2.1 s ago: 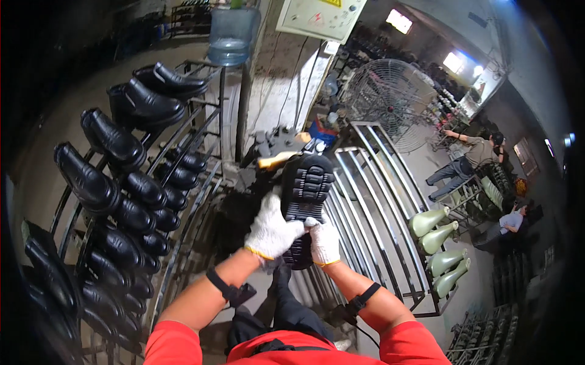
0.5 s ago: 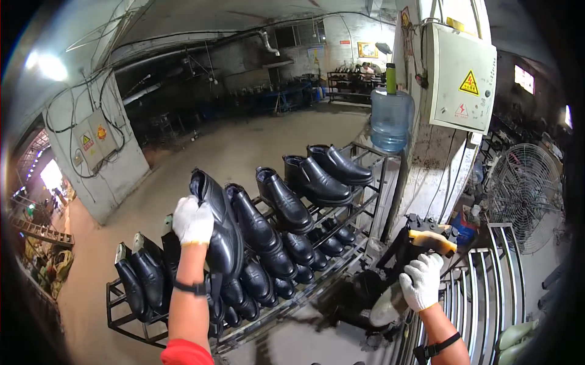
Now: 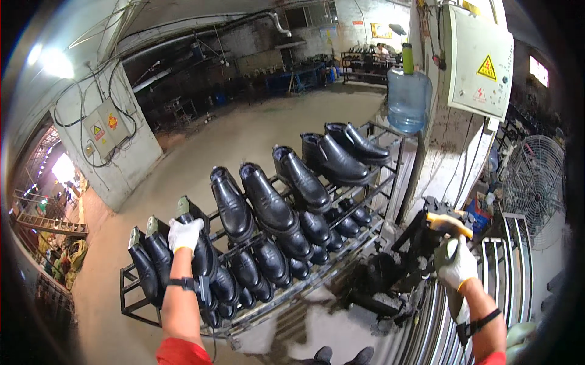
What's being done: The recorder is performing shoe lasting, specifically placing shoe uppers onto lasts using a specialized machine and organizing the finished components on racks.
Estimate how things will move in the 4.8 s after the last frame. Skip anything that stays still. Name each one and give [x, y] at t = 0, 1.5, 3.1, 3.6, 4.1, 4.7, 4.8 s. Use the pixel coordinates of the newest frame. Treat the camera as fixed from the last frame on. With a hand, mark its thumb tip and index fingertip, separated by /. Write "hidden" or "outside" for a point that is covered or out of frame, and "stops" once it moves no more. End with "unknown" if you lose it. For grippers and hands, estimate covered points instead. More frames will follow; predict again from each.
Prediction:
black leather shoe: [198, 245] [461, 290] [443, 284] [443, 287] [435, 294] [408, 359] [394, 358]
pale green shoe last: [452, 274] [527, 308] stops
left hand: [202, 223]/[178, 221] [424, 315]/[421, 314] [422, 293]/[427, 291] [418, 315]/[422, 313] [435, 321]/[428, 293] [376, 355]/[378, 355] [374, 361]/[371, 358]
right hand: [447, 265]/[462, 242] [464, 285]/[485, 264] [440, 295]/[440, 286] [436, 302]/[437, 298] [452, 252]/[465, 246] outside/[432, 336] outside/[411, 337]

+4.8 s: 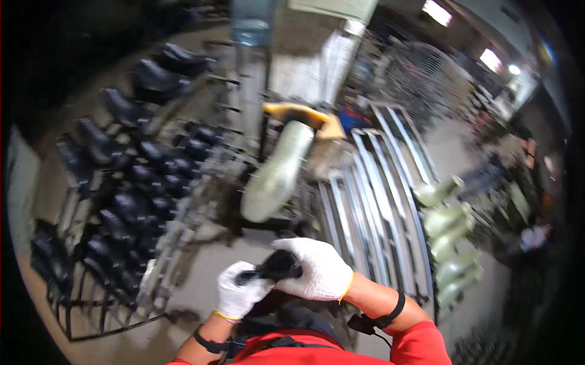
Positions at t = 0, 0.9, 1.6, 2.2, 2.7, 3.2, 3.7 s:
black leather shoe: [277, 271] [68, 202] stops
black leather shoe: [55, 255] [55, 255] [55, 255] [58, 255] [60, 255] [72, 250] [324, 202]
pale green shoe last: [277, 173] [275, 192] [321, 163] [419, 168] [425, 172] [431, 177] [431, 177]
left hand: [269, 281]/[264, 279] [78, 144]/[70, 139] [261, 217]/[259, 206] [336, 222]/[334, 203] [50, 242]/[41, 254] [56, 251]/[68, 229] [283, 235]/[276, 230]
right hand: [286, 280]/[287, 241] [285, 158]/[287, 157] [321, 155]/[329, 137] [423, 162]/[432, 165] [343, 138]/[344, 123] [153, 247]/[161, 188] [327, 177]/[341, 159]

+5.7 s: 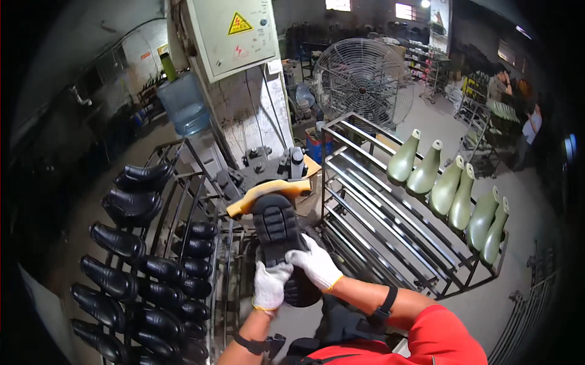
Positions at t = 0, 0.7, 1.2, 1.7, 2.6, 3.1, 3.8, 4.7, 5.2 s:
black leather shoe: [283, 245] [176, 341] outside stops
black leather shoe: hidden hidden hidden hidden [278, 260] [304, 230] [291, 227] [290, 233] [288, 243]
pale green shoe last: hidden [249, 271] [307, 223] [324, 257] [373, 148] stops
left hand: [281, 266]/[284, 259] outside unknown
right hand: [290, 256]/[293, 237] [230, 265]/[218, 239] [288, 213]/[286, 175] [328, 238]/[315, 234] [339, 190]/[335, 189] [294, 214]/[314, 177] [286, 222]/[282, 217] [298, 246]/[293, 240] [266, 221]/[265, 201]

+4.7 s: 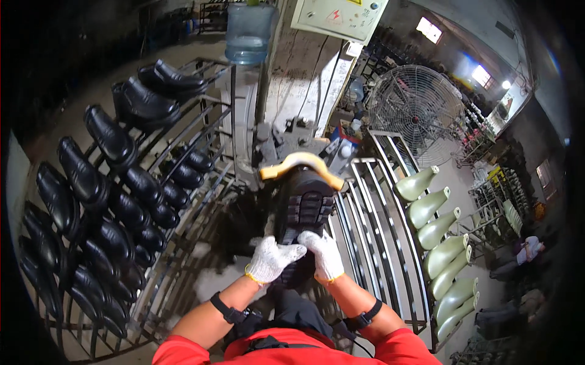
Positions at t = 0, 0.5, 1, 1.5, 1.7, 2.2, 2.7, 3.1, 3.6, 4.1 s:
black leather shoe: [303, 219] [299, 230] [295, 300] [93, 307] hidden hidden hidden hidden hidden hidden
black leather shoe: hidden hidden hidden hidden hidden hidden hidden hidden [149, 197] [192, 210]
pale green shoe last: hidden hidden [297, 227] [323, 222] [305, 218] [334, 209] [396, 164] [405, 163] stops
left hand: [302, 251]/[289, 229] [312, 258]/[279, 223] [300, 318]/[294, 282] [85, 313]/[83, 310] unknown
right hand: [304, 237]/[302, 227] [297, 200]/[304, 177] [303, 294]/[311, 275] [320, 202]/[344, 166] [303, 199]/[328, 163] [323, 196]/[330, 172] [367, 236]/[366, 228] [345, 260]/[343, 256] [280, 248]/[280, 243] [252, 235]/[261, 215]

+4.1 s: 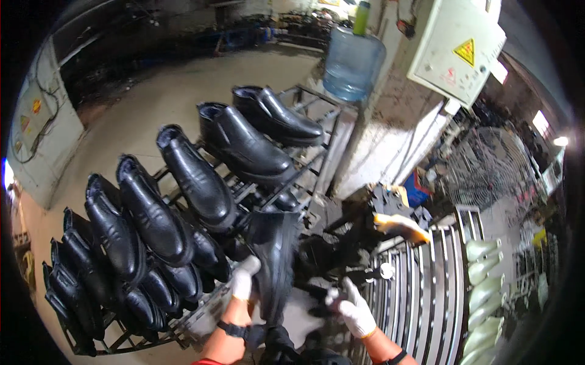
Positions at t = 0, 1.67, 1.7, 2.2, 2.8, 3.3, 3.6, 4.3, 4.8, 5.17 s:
black leather shoe: [272, 260] [396, 291] [396, 293] [389, 300] [386, 295] [301, 351] [259, 272] [243, 220] stops
black leather shoe: hidden hidden hidden hidden hidden [196, 256] [196, 256] [189, 253] [265, 310] [365, 345]
pale green shoe last: hidden hidden hidden hidden hidden [380, 303] [380, 303] [382, 302] [370, 328] outside
left hand: [253, 258]/[257, 253] [380, 285]/[378, 272] [378, 289]/[375, 276] [368, 305]/[372, 298] [368, 307]/[371, 296] outside/[313, 357] [258, 270]/[257, 267] [190, 222]/[165, 225] [246, 300]/[256, 300] [338, 349]/[354, 334]
right hand: [339, 305]/[344, 281] [397, 280]/[409, 258] [396, 287]/[399, 271] [393, 306]/[386, 289] [390, 309]/[389, 298] outside/[320, 342] [311, 318]/[318, 303] [381, 289]/[410, 251] [375, 332]/[370, 325] outside/[406, 364]

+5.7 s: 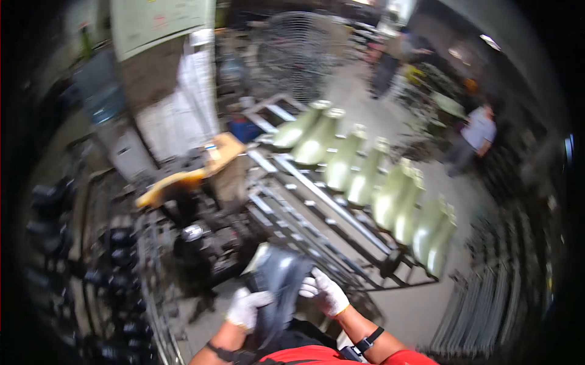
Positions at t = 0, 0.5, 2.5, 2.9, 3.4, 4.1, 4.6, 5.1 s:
black leather shoe: [276, 292] [229, 244] [237, 241] [222, 256] [226, 356] [110, 324] [99, 310] [99, 310]
black leather shoe: [115, 358] [115, 358] [115, 358] [115, 358] [115, 358] [124, 355] [130, 353] [162, 344]
pale green shoe last: hidden hidden hidden hidden [167, 306] [193, 275] [218, 237] [280, 295]
left hand: [262, 298]/[264, 283] [240, 283]/[241, 277] [242, 278]/[240, 264] [246, 268]/[231, 251] [231, 364]/[227, 349] [93, 306]/[95, 315] [100, 337]/[101, 349] [138, 346]/[145, 332]
right hand: [317, 273]/[312, 273] [224, 220]/[240, 186] [231, 264]/[233, 250] [176, 226]/[186, 199] outside/[207, 340] [183, 282]/[191, 277] [204, 240]/[189, 193] [287, 298]/[279, 298]

